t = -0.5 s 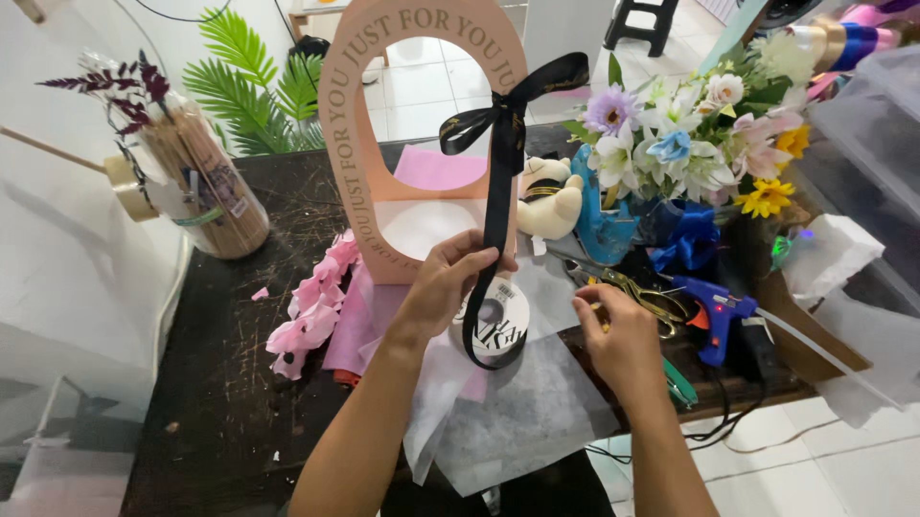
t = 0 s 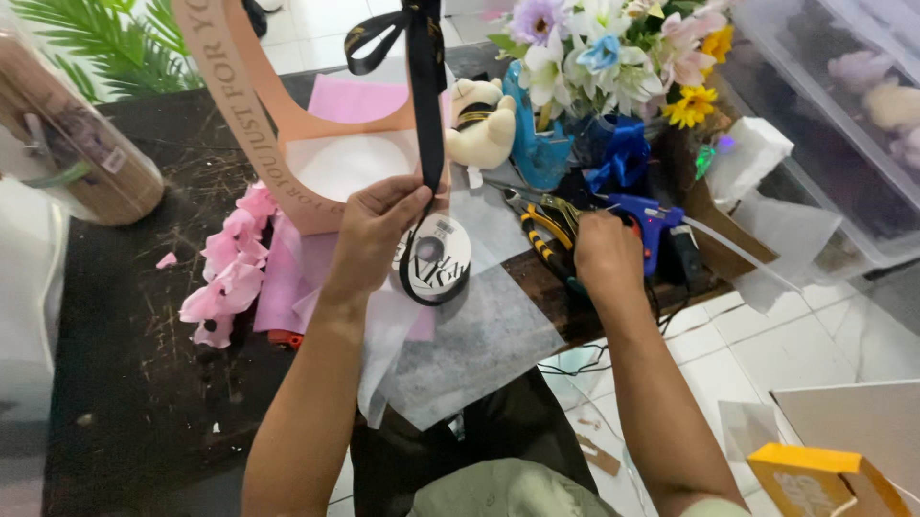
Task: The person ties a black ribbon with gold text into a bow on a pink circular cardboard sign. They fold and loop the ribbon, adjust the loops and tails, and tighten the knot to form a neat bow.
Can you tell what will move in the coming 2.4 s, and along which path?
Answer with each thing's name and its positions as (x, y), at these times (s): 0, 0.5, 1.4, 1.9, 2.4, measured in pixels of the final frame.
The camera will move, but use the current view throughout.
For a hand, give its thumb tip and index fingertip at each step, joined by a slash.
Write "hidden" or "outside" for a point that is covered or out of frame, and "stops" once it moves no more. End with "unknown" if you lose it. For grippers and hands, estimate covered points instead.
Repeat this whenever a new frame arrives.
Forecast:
gold-handled scissors: (555, 210) (548, 208) (547, 214) (548, 200) (626, 127)
black ribbon with gold text: (425, 79) (420, 84) (422, 86) (402, 71) (410, 85)
left hand: (432, 189)/(435, 184) (434, 194)/(434, 187) (427, 192)/(425, 180) (414, 183)/(415, 179) (403, 185)/(404, 187)
right hand: (590, 235)/(588, 240) (588, 228)/(588, 240) (587, 236)/(590, 236) (577, 236)/(590, 225) (615, 217)/(618, 227)

